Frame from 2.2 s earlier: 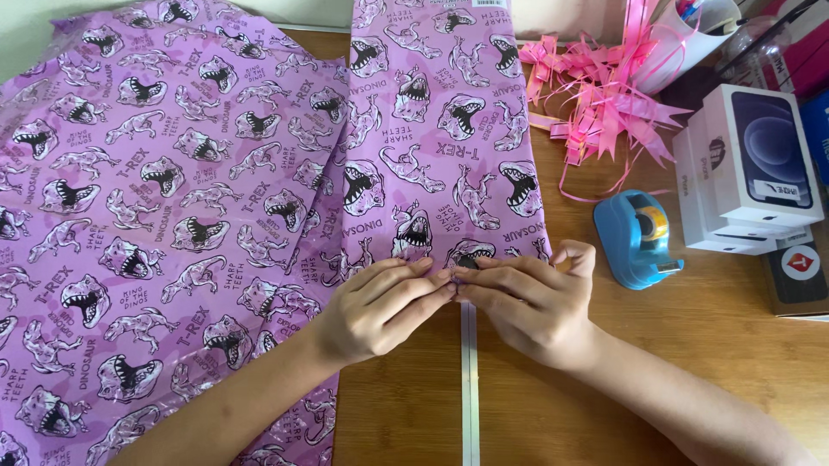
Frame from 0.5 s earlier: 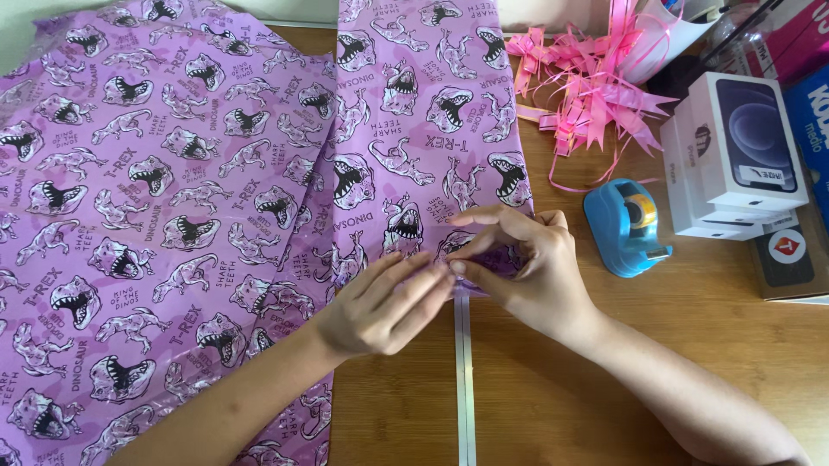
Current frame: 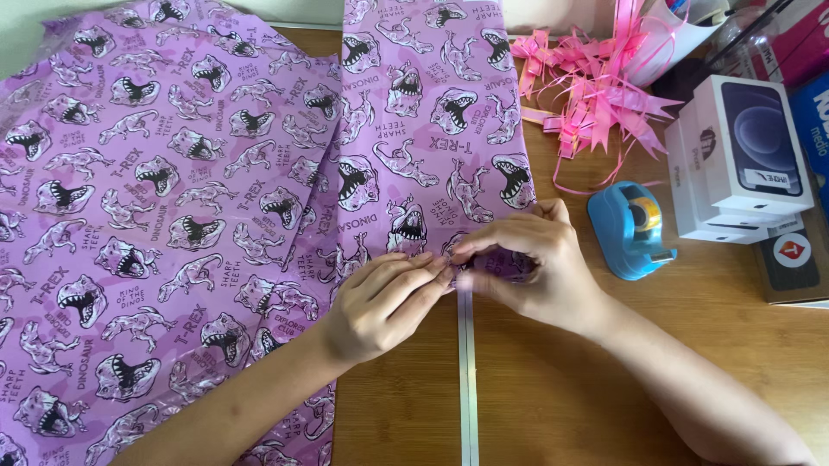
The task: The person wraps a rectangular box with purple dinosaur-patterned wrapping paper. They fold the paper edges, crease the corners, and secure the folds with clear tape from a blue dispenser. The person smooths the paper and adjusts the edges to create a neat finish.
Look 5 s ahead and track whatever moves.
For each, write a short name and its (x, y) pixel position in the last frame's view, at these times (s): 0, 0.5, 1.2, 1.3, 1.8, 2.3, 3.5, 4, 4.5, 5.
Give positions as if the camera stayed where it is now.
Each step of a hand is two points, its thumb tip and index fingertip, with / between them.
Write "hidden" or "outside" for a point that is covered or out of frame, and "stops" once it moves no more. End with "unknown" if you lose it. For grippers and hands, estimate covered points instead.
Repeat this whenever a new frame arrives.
left hand: (447, 284)/(444, 276) (446, 291)/(432, 261) (445, 278)/(431, 269) (445, 278)/(430, 270) (435, 274)/(443, 264) (442, 276)/(448, 258) (441, 281)/(450, 267) (442, 281)/(451, 263) (444, 276)/(443, 260) (441, 274)/(442, 263)
right hand: (460, 280)/(462, 253) (459, 290)/(454, 260) (457, 275)/(458, 263) (459, 275)/(458, 261) (456, 220)/(453, 201) (448, 19)/outside (404, 37)/(420, 39) (404, 35)/(419, 36) (636, 94)/(642, 87) (661, 274)/(672, 240)

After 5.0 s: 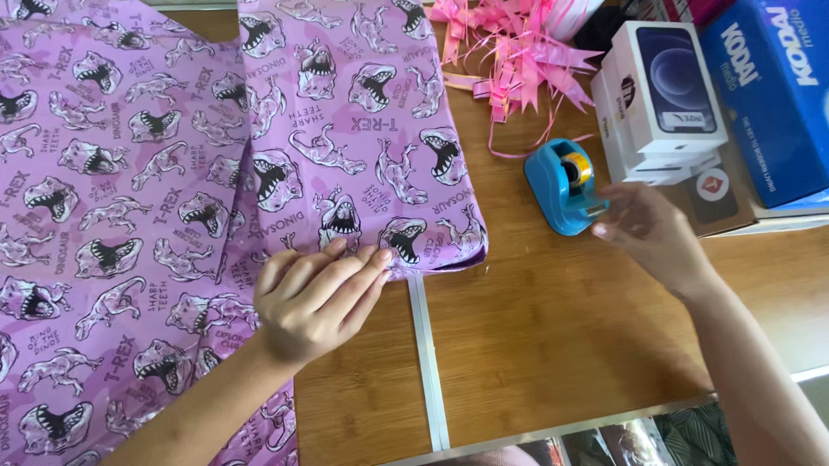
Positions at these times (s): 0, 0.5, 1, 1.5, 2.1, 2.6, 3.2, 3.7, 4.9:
blue tape dispenser: (563, 186) (555, 159) (552, 153) (553, 153) (544, 152) (545, 154) stops
piece of clear tape: hidden hidden hidden hidden (582, 164) (584, 165) (582, 172) (582, 173) (583, 189)
right hand: (597, 232)/(604, 198) (584, 204)/(581, 182) (585, 178)/(579, 179) (590, 178)/(586, 174) (605, 172)/(600, 176) (604, 170)/(603, 182) (590, 177)/(583, 191) (585, 180)/(581, 196) (581, 197)/(583, 197)

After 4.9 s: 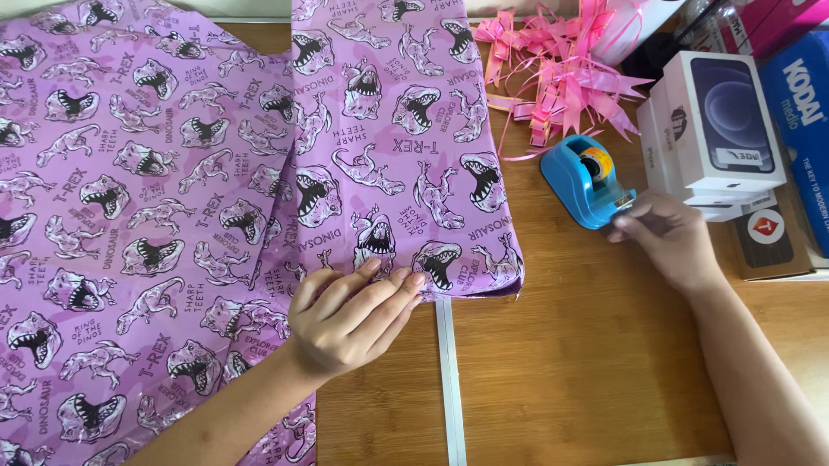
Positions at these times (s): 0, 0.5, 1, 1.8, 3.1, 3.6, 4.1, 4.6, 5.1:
piece of clear tape: (623, 214) (611, 254) (493, 311) (406, 310) (420, 276) (419, 267) (430, 293) hidden hidden
left hand: (414, 289)/(416, 276) (412, 293)/(417, 279) (411, 294)/(414, 283) (400, 299)/(412, 282) (415, 294)/(422, 281) (417, 297)/(421, 281) (417, 302)/(382, 289) (418, 298)/(384, 296) (416, 297)/(382, 302)
right hand: (620, 222)/(623, 222) (609, 268)/(622, 252) (509, 331)/(503, 312) (453, 326)/(396, 318) (438, 282)/(439, 252) (438, 289)/(424, 254) (454, 305)/(457, 297) (443, 313)/(435, 295) (439, 312)/(438, 292)

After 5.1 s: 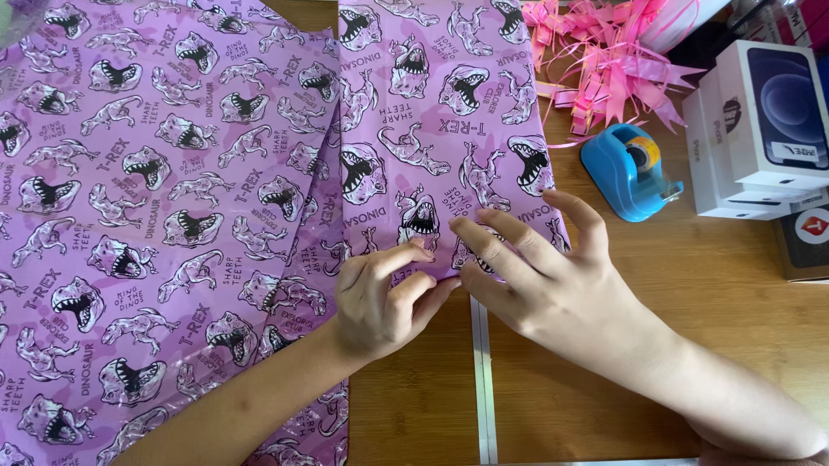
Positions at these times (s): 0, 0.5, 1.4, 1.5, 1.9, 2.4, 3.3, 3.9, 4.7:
right hand: (481, 289)/(481, 270) (487, 282)/(476, 257) (484, 295)/(482, 274) (484, 295)/(479, 272) (482, 281)/(480, 263) (488, 279)/(494, 267) (487, 283)/(491, 272) (471, 272)/(499, 239) (471, 267)/(477, 255)

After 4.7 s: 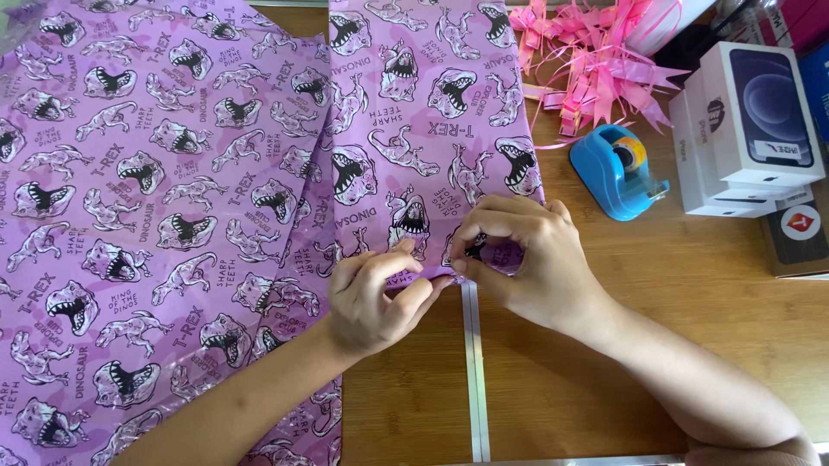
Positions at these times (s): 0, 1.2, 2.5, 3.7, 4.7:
box wrapped in purple dinosaur paper: (434, 129) (432, 127) (431, 129) (431, 140) (458, 196)
piece of clear tape: (455, 265) (464, 236) (465, 235) (467, 268) (467, 268)
left hand: (447, 278)/(423, 283) (458, 270)/(453, 263) (450, 275)/(453, 263) (375, 201)/(305, 148) (404, 299)/(370, 250)
right hand: (460, 263)/(465, 252) (473, 216)/(474, 208) (470, 216)/(471, 210) (525, 151)/(561, 102) (571, 83)/(513, 117)

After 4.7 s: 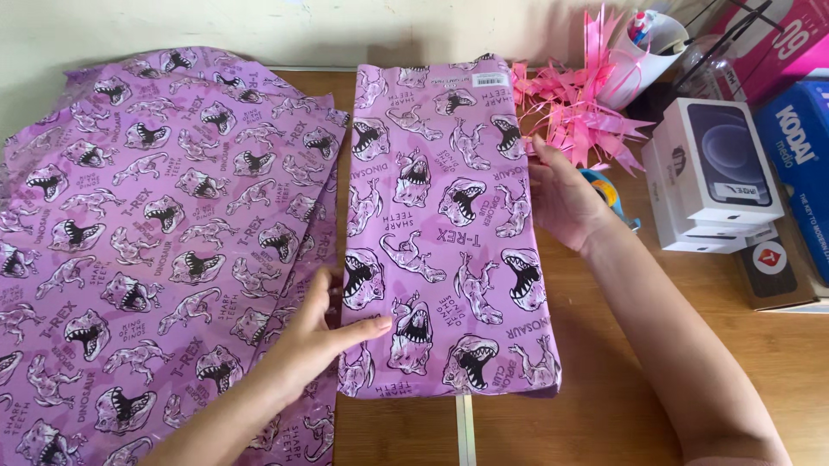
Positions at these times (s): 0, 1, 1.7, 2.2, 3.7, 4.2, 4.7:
box wrapped in purple dinosaur paper: (444, 233) (451, 251) (449, 257) (447, 255) (392, 198) (411, 203) (413, 207)
left hand: (390, 324)/(363, 280) (394, 117)/(407, 133) (380, 120)/(384, 134) (355, 121)/(365, 136) (179, 268)/(146, 256) (288, 306)/(259, 264) (279, 315)/(237, 252)
right hand: (542, 138)/(497, 165) (518, 115)/(498, 118) (507, 114)/(501, 128) (510, 147)/(490, 157) (522, 276)/(490, 240) (511, 267)/(512, 217) (361, 320)/(331, 260)

